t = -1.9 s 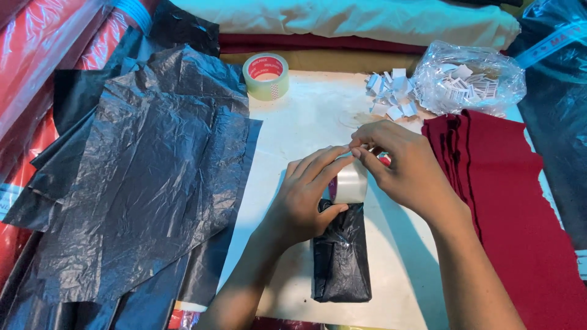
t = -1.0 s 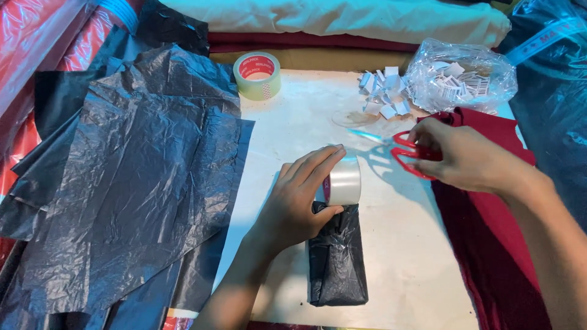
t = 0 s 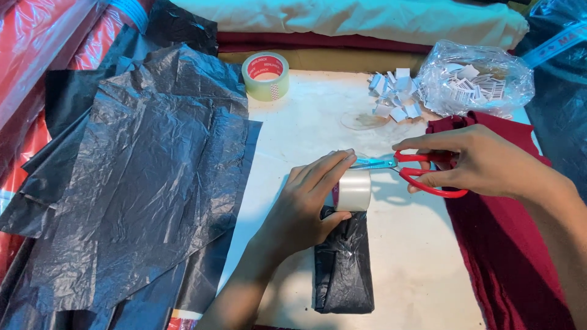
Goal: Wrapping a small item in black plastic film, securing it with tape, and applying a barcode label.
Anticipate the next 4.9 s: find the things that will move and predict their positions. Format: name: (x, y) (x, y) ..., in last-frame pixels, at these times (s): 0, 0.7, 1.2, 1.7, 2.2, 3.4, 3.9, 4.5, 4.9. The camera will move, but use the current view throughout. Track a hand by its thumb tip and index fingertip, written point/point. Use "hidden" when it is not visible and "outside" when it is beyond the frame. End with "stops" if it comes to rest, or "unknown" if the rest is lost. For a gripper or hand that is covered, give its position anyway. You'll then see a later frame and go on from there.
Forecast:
clear tape roll with red core: (351, 188) (350, 184) (351, 183) (368, 134) stops
red-handled scissors: (408, 167) (414, 170) (404, 186) stops
left hand: (349, 220)/(351, 158) (348, 216)/(357, 170) (350, 215)/(343, 149) (347, 218)/(343, 163) (347, 227)/(350, 195) (346, 232)/(342, 209) (326, 252)/(342, 238) (341, 256)/(339, 245) (340, 258)/(336, 248)
right hand: (416, 185)/(401, 150) (416, 179)/(417, 160) (374, 188)/(363, 188) (367, 170)/(359, 139) (353, 236)/(356, 223) (360, 203)/(355, 201) (348, 234)/(359, 244) (354, 241)/(353, 244) (345, 240)/(342, 219)

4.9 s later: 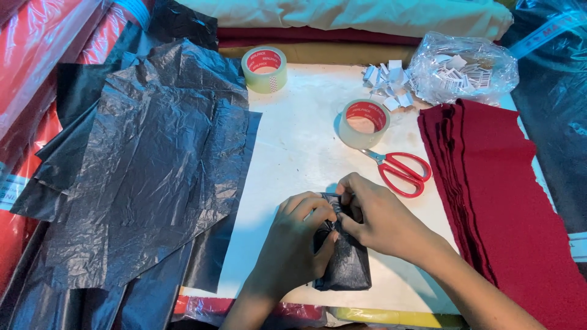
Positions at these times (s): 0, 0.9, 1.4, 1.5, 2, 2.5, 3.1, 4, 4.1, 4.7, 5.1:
black plastic-wrapped package: (343, 243) (357, 202) (341, 214) (341, 211) (341, 210) (346, 213) stops
white barcode label: hidden hidden hidden hidden hidden hidden hidden (500, 58) (490, 51) (348, 133) (340, 144)
left hand: (337, 230)/(333, 222) (323, 242)/(327, 221) (332, 243)/(333, 209) (345, 235)/(340, 194) (339, 234)/(336, 196) (329, 229)/(324, 191) (324, 227)/(322, 195) (318, 224)/(318, 196) (317, 223)/(317, 198) (344, 146)/(351, 133) (341, 153)/(346, 148)
right hand: (342, 218)/(339, 199) (364, 213)/(380, 187) (347, 244)/(344, 205) (343, 243)/(342, 199) (341, 245)/(339, 199) (365, 235)/(369, 202) (433, 147)/(428, 135) (522, 56)/(513, 51) (510, 51)/(504, 46) (348, 143)/(348, 133) (345, 155)/(346, 147)

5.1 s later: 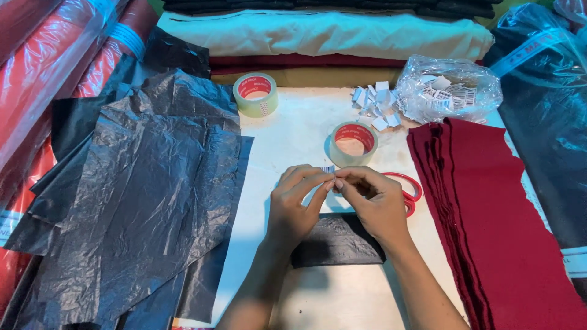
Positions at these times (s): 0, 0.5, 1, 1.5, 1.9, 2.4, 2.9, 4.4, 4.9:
right hand: (335, 181)/(336, 173) (333, 188)/(334, 186) stops

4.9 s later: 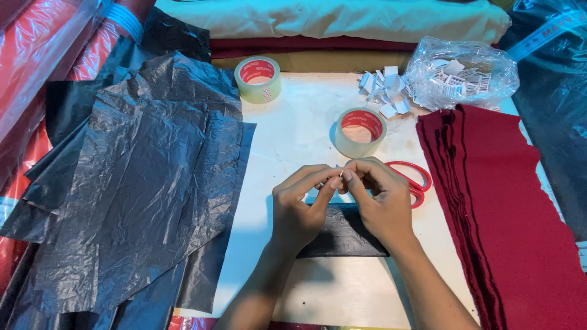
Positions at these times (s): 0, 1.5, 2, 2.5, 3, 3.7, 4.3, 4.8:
white barcode label: (338, 168) (338, 167) (341, 170) (345, 174) (342, 180) (346, 169) (342, 178) (341, 167)
white label backing paper: hidden hidden hidden hidden hidden (323, 171) (308, 164) (335, 184)
left hand: (337, 175)/(342, 167) (336, 177)/(343, 170) (341, 179)/(346, 172) (343, 179)/(341, 173) (339, 178)/(342, 176) (310, 171)/(317, 176) (288, 167)/(297, 169) (334, 180)/(335, 177)
right hand: (344, 170)/(341, 174) (346, 176)/(348, 174) (348, 178)/(348, 178) (348, 178)/(348, 181) (341, 183)/(346, 184) (366, 176)/(365, 180) (366, 177)/(365, 170) (353, 170)/(344, 174)

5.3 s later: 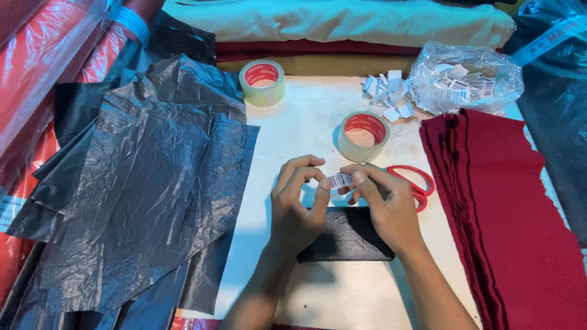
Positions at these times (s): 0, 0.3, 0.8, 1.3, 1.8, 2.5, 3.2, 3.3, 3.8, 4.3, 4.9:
white barcode label: (339, 181) (342, 183) (339, 181) (338, 178) (338, 181) (349, 177) (344, 232) stops
left hand: (325, 177)/(325, 183) (328, 181)/(327, 185) (324, 178)/(322, 185) (330, 184)/(323, 175) (330, 186)/(327, 172) (323, 180)/(323, 168) (330, 232)/(329, 228) (331, 232)/(331, 229) (331, 239)/(330, 225) (331, 237)/(329, 223) (322, 237)/(322, 215)
right hand: (354, 174)/(339, 172) (353, 175)/(352, 171) (351, 177)/(351, 170) (357, 180)/(357, 171) (357, 181)/(356, 174) (368, 174)/(365, 168) (358, 225)/(353, 223) (358, 227)/(353, 224) (356, 228)/(355, 227) (356, 231)/(354, 223) (355, 241)/(356, 218)

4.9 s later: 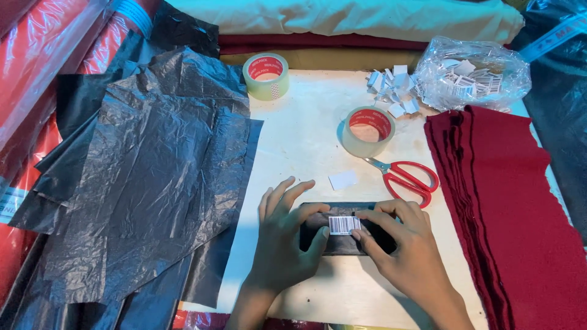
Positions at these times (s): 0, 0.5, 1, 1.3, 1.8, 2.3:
left hand: (324, 230)/(325, 209) (342, 238)/(346, 206) (341, 239)/(341, 203) (340, 238)/(339, 206) (343, 241)/(340, 207) (343, 243)/(332, 196)
right hand: (357, 234)/(359, 212) (349, 244)/(349, 208) (347, 248)/(341, 207) (345, 249)/(341, 208) (346, 250)/(341, 210) (359, 246)/(361, 206)

